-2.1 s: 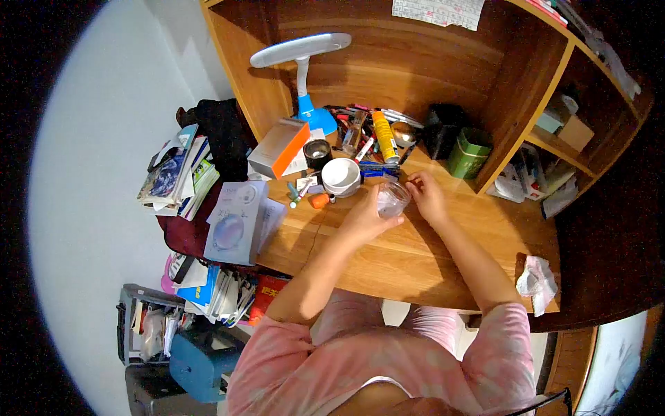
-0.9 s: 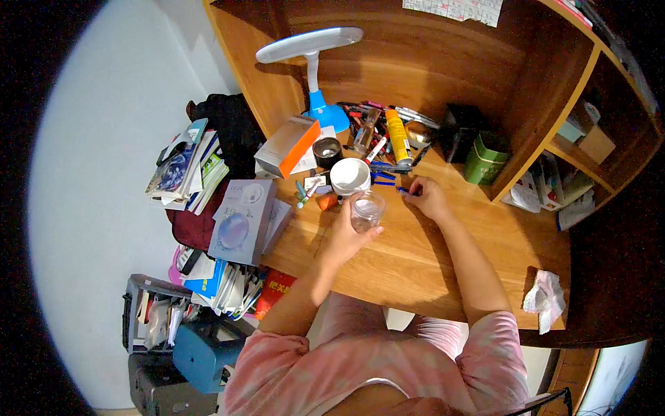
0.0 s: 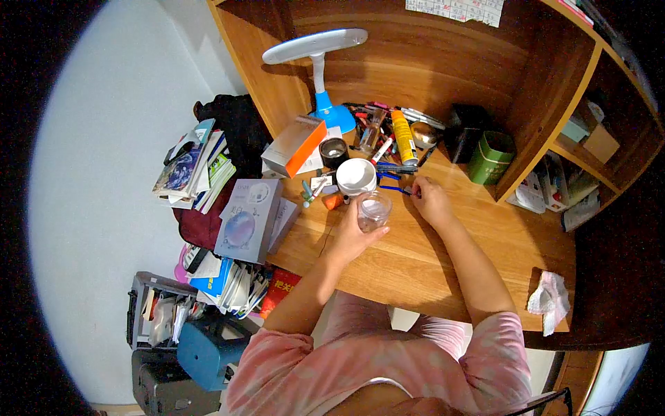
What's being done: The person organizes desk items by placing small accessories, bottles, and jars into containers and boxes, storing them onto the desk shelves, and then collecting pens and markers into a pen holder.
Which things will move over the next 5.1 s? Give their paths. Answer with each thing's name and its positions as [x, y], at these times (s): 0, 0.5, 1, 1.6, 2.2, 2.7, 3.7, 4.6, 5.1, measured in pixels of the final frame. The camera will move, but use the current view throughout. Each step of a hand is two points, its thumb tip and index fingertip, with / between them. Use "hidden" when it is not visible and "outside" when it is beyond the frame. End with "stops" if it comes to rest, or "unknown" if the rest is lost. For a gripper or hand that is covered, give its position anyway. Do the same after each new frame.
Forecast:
clear plastic jar: [374, 211] [373, 210] [370, 213] [364, 214] [356, 219] stops
blue ink cartridge: [405, 191] [399, 177] [373, 205] [362, 219] [358, 220] [357, 221] [359, 221] hidden hidden
bunch of blue ink cartridges: [390, 183] [390, 183] [390, 183] [390, 183] [383, 182] [402, 202] [359, 208] [348, 223] [351, 221]
left hand: [386, 228]/[369, 196] [387, 227]/[368, 196] [387, 228]/[369, 193] [378, 228]/[357, 196] [371, 236]/[348, 204] stops
right hand: [416, 195]/[417, 189] [399, 187]/[406, 181] [381, 212]/[378, 206] [412, 184]/[414, 174] [397, 189]/[396, 183] [415, 207]/[420, 203] [376, 209]/[381, 202] [404, 177]/[401, 167] [402, 177]/[399, 169]

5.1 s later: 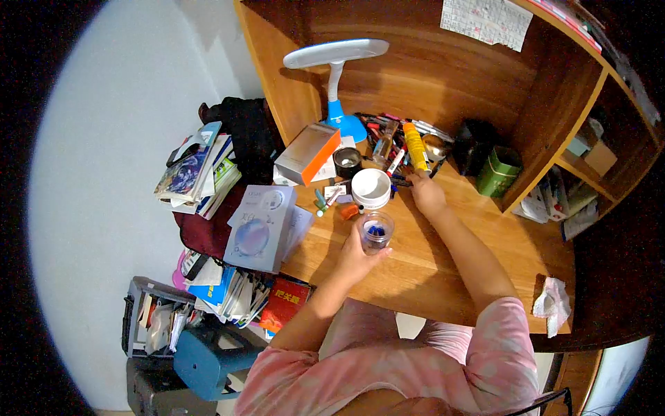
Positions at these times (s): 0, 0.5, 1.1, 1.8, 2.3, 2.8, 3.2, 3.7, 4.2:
black pen: [405, 182] [441, 189] [457, 201] stops
bunch of dark ink cartridges: [400, 183] [400, 183] [411, 195] [421, 207] [418, 211] [369, 210] [373, 215] [377, 231] hidden
right hand: [414, 188]/[411, 180] [453, 198]/[450, 188] [413, 199]/[416, 192] [428, 214]/[432, 209] [421, 220]/[429, 216] [374, 222]/[384, 215] [379, 225]/[384, 216] [397, 210]/[399, 206] [400, 206]/[401, 187]

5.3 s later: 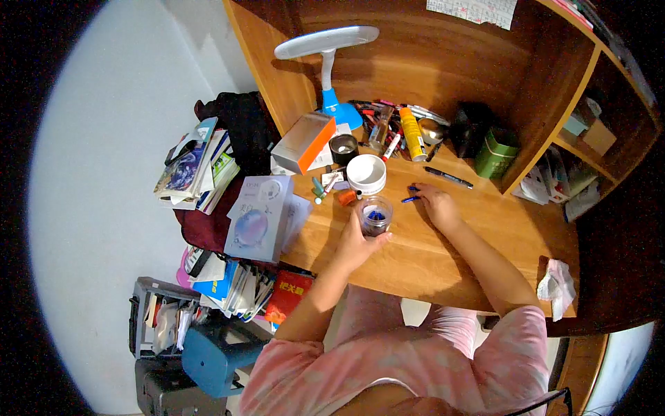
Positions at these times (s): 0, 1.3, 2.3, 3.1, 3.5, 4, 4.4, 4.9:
clear plastic jar: [376, 216] [376, 218] [376, 217] [380, 217] [441, 216] [551, 218] [598, 205] [622, 168]
small bunch of blue ink cartridges: [412, 194] [414, 204] [403, 178] [379, 217] hidden hidden hidden hidden
left hand: [391, 234]/[368, 198] [390, 235]/[367, 202] [390, 235]/[367, 201] [394, 237]/[370, 200] [449, 237]/[443, 193] [551, 244]/[557, 202] [588, 228]/[591, 196] [603, 200]/[610, 172]
right hand: [419, 199]/[415, 192] [422, 210]/[424, 202] [397, 190]/[395, 183] [413, 225]/[411, 209] [458, 248]/[462, 221] [539, 236]/[560, 214] [588, 215]/[594, 209] [615, 174]/[628, 176]

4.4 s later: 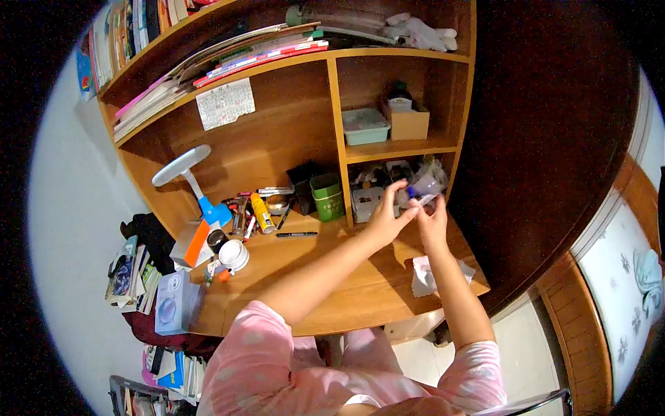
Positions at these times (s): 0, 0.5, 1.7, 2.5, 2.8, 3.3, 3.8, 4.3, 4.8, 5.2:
clear plastic jar: [426, 184] [451, 132] [439, 124] stops
white round jar: [234, 255] [234, 255] [234, 255] [234, 255] [234, 255] [242, 253] [232, 297] [217, 304] [222, 297] [222, 299]
orange makeup sponge: [223, 275] [223, 275] [223, 275] [223, 275] [223, 275] [223, 275] [223, 275] [222, 277] [232, 262] [221, 295]
left hand: [415, 210]/[404, 182] [436, 175]/[430, 146] [427, 174]/[431, 146] [272, 276]/[257, 250] [229, 285]/[209, 265] [238, 300]/[216, 276] [242, 314]/[208, 285] [228, 315]/[195, 291] [232, 310]/[203, 283] [232, 310]/[201, 283]
right hand: [411, 200]/[425, 189] [437, 144]/[460, 134] [438, 160]/[437, 139] [289, 254]/[273, 238] [252, 272]/[238, 256] [248, 268]/[247, 260] [247, 311]/[243, 304] [223, 281]/[216, 268] [230, 268]/[226, 256] [219, 299]/[210, 293]

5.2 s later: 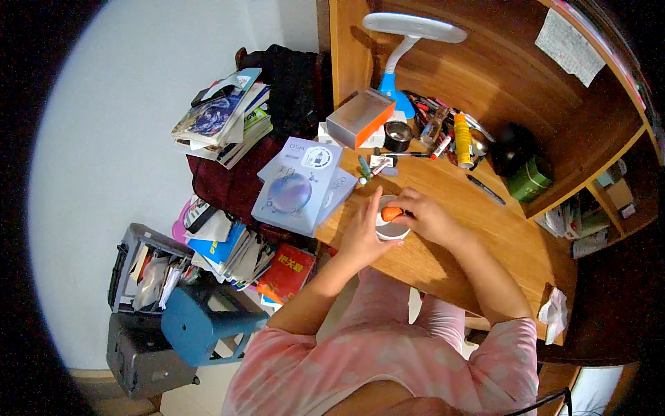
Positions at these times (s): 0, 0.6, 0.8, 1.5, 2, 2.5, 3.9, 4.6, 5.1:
orange makeup sponge: [391, 213] [379, 221] stops
white and lilac erasers: [383, 165] [383, 165] [383, 163] [411, 179] [401, 211] [392, 214] [397, 220] stops
small black round piece: hidden hidden hidden [408, 172] [408, 172] [408, 172] [392, 160] [396, 214] hidden
right hand: [396, 223]/[387, 207] [409, 169]/[406, 155] [392, 174]/[390, 151] [408, 191]/[414, 168] [406, 225]/[408, 197] [397, 227]/[406, 222] [396, 164]/[393, 157] [400, 216]/[398, 211] [406, 178]/[404, 171]

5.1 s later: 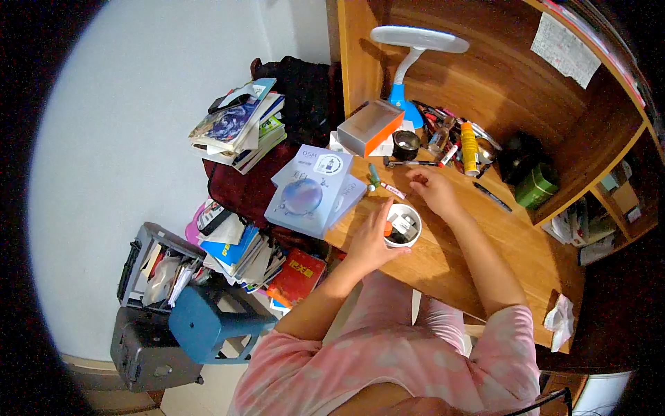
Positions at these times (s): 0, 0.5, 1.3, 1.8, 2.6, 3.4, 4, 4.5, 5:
small grey eraser piece: [387, 160] [387, 157] [399, 175] [406, 216] hidden hidden hidden hidden hidden
black and clear pen: [415, 163] [415, 163] [430, 165] [425, 167] stops
small green bottle with white cap: [372, 183] [372, 183] [372, 183] [372, 183] [375, 187] [374, 183] [399, 212] stops
right hand: [413, 184]/[411, 178] [391, 170]/[382, 160] [400, 181]/[398, 170] [412, 222]/[406, 216] [380, 193]/[370, 182] [377, 187]/[371, 181] [401, 222]/[396, 209] [419, 201]/[418, 193] [390, 189]/[398, 185]

